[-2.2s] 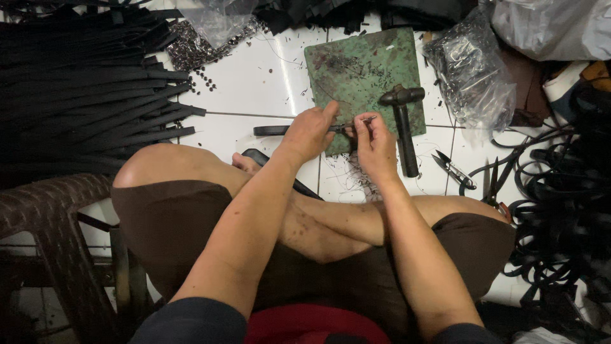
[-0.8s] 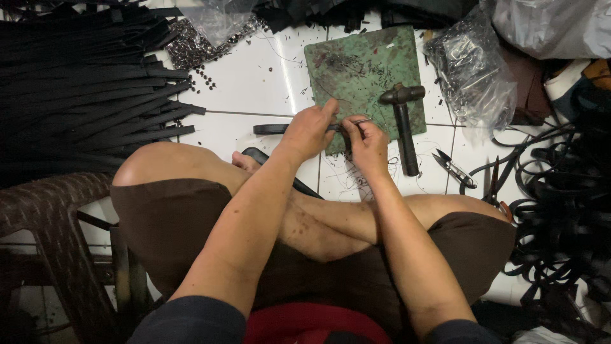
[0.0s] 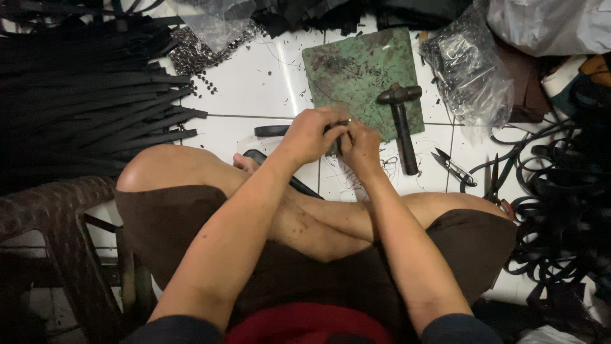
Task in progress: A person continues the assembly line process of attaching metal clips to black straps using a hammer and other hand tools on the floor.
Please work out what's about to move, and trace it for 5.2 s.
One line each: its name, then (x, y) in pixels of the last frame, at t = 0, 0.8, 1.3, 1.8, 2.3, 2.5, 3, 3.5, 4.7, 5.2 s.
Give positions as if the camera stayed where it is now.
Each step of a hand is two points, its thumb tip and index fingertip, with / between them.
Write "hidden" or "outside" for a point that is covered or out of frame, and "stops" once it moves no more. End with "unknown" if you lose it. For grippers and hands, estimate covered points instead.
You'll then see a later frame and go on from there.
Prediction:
hammer with dark handle: (401, 123) (391, 121) (389, 140) (403, 111) (401, 117) stops
black strap loop with metal clip: (291, 130) (292, 131) (293, 131) (291, 131) (291, 135) (294, 137) (331, 128) (355, 122) hidden hidden
thin metal awl pin: (346, 121) (342, 125) (343, 126) (340, 121) (343, 138) (341, 141) (367, 147) (409, 139) (384, 137) (355, 163)
left hand: (344, 126)/(350, 119) (339, 129)/(345, 124) (337, 132)/(337, 132) (338, 128)/(340, 124) (331, 133)/(329, 126) (331, 130)/(328, 124) (366, 134)/(359, 135) (386, 155)/(379, 156) outside (142, 108)/(135, 104)
right hand: (342, 128)/(342, 133) (388, 134)/(391, 136) (373, 152)/(380, 156) (399, 115)/(411, 116) (348, 146)/(344, 140) (347, 153)/(341, 153) (364, 160)/(355, 160) (394, 147)/(382, 143) (378, 139)/(367, 153) (357, 169)/(358, 166)

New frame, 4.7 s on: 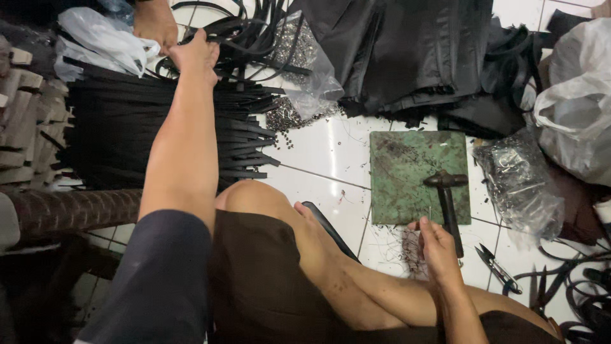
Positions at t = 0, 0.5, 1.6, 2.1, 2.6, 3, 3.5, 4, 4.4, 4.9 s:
thin metal awl pin: (430, 218) (395, 235) (401, 251) stops
black strap: hidden hidden (360, 207) (374, 216) (370, 215) (373, 219) (379, 219) (416, 229) stops
small thread snips: (498, 268) (498, 268) (498, 268) (497, 267) (513, 255) (465, 255) (488, 262) (472, 264) (469, 264) (474, 271)
left hand: (193, 39)/(202, 42) (231, 146)/(227, 142) (402, 222)/(403, 226) (422, 221)/(419, 224) (424, 225)/(429, 230) (425, 228)/(432, 233) (437, 216)/(433, 234) (444, 243)/(451, 232) (442, 244)/(448, 236) (442, 240)/(447, 234)
right hand: (424, 219)/(411, 229) (396, 242)/(397, 240) (462, 233)/(453, 229) (500, 287)/(514, 266) (501, 258)/(501, 242) (454, 263)/(455, 243) (474, 261)/(470, 247) (460, 267)/(464, 251) (458, 264)/(459, 252) (462, 274)/(467, 261)

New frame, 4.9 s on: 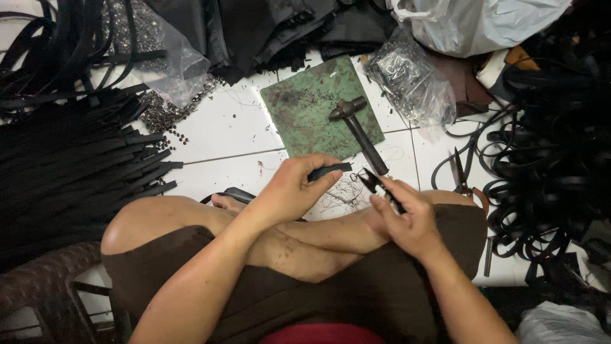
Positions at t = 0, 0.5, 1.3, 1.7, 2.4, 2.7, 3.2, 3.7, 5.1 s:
black strap: (313, 175) (307, 170) (280, 184) (316, 181) (299, 175) (309, 163) (215, 144) (131, 128) (230, 183)
small thread snips: (382, 189) (427, 154) (381, 188) (379, 186) (421, 149) (423, 152) (426, 156) stops
left hand: (338, 176)/(344, 168) (332, 160)/(339, 166) (343, 176)/(347, 163) (338, 178)/(347, 183) (330, 156)/(338, 160) (331, 136)/(340, 137) (24, 69)/(51, 58) (110, 90)/(115, 80) (314, 171)/(321, 167)
right hand: (374, 196)/(375, 182) (418, 160)/(415, 154) (373, 191)/(369, 183) (371, 196)/(374, 179) (418, 159)/(425, 158) (402, 155)/(410, 151) (361, 197)/(350, 200) (444, 129)/(434, 126) (335, 172)/(331, 158)

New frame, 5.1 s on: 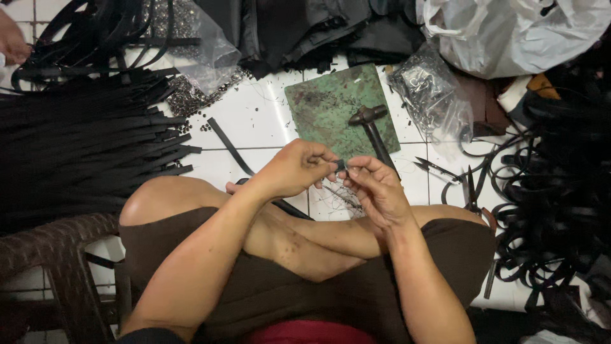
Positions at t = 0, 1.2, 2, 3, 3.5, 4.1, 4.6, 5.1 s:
black strap: (250, 172) (265, 170) (282, 167) (278, 173) (279, 170) (282, 171) (278, 175) (283, 171)
large orange-handled scissors: (473, 202) (473, 202) (473, 202) (525, 213) (394, 203) (393, 204) (498, 206) (487, 206)
left hand: (332, 170)/(339, 167) (343, 173)/(348, 168) (353, 178)/(359, 164) (354, 169)/(356, 167) (353, 173)/(356, 166) (354, 174)/(356, 167) (347, 168)/(355, 160) (356, 173)/(350, 160)
right hand: (351, 174)/(348, 160) (354, 165)/(346, 152) (354, 171)/(354, 169) (503, 214)/(522, 196) (392, 225)/(398, 198) (390, 225)/(394, 201) (495, 217)/(509, 207) (391, 168)/(389, 160)

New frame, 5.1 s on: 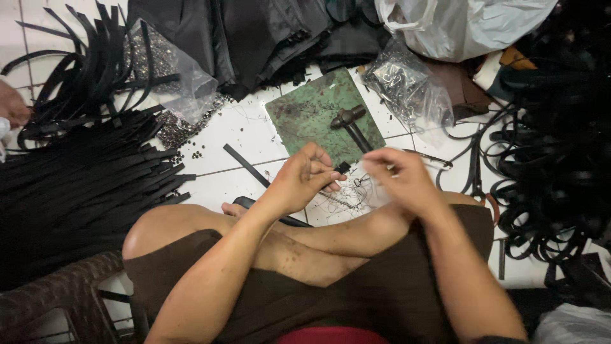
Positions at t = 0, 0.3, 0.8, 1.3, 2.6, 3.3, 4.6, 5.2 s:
black strap: (268, 184) (256, 189) (261, 184) (260, 185) (262, 186) (236, 171) (262, 172) (266, 173)
metal swivel clip: hidden (358, 156) (337, 169) (339, 170) (341, 170) (336, 154) (315, 154) (318, 153)
left hand: (338, 175)/(331, 164) (329, 171)/(328, 170) (330, 172)/(335, 170) (329, 178)/(334, 175) (327, 176)/(331, 175) (145, 191)/(162, 181) (296, 158)/(296, 157) (300, 157)/(301, 155)
right hand: (373, 165)/(370, 158) (356, 155)/(354, 156) (334, 175)/(332, 159) (335, 174)/(334, 168) (339, 173)/(338, 172) (324, 155)/(327, 159) (309, 156)/(313, 157) (316, 154)/(317, 156)

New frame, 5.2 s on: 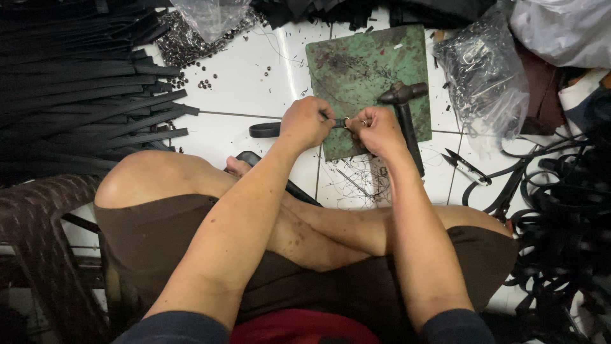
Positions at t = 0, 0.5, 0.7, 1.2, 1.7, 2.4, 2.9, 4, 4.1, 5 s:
thin metal awl pin: (354, 183) (354, 183) (354, 183) (354, 183) (354, 183) (346, 186) (376, 120) (371, 120) (369, 119) (357, 123)
left hand: (331, 123)/(333, 121) (332, 123)/(334, 121) (332, 122)/(333, 121) (331, 131)/(333, 126) (330, 130)/(330, 130) stops
right hand: (350, 124)/(351, 126) (354, 126)/(360, 118) (347, 126)/(347, 123) (343, 126)/(344, 122) (345, 127)/(344, 124) (351, 186)/(351, 182) (380, 120)/(380, 116) (364, 114)/(356, 112) (361, 115)/(356, 114) (346, 122)/(344, 122)

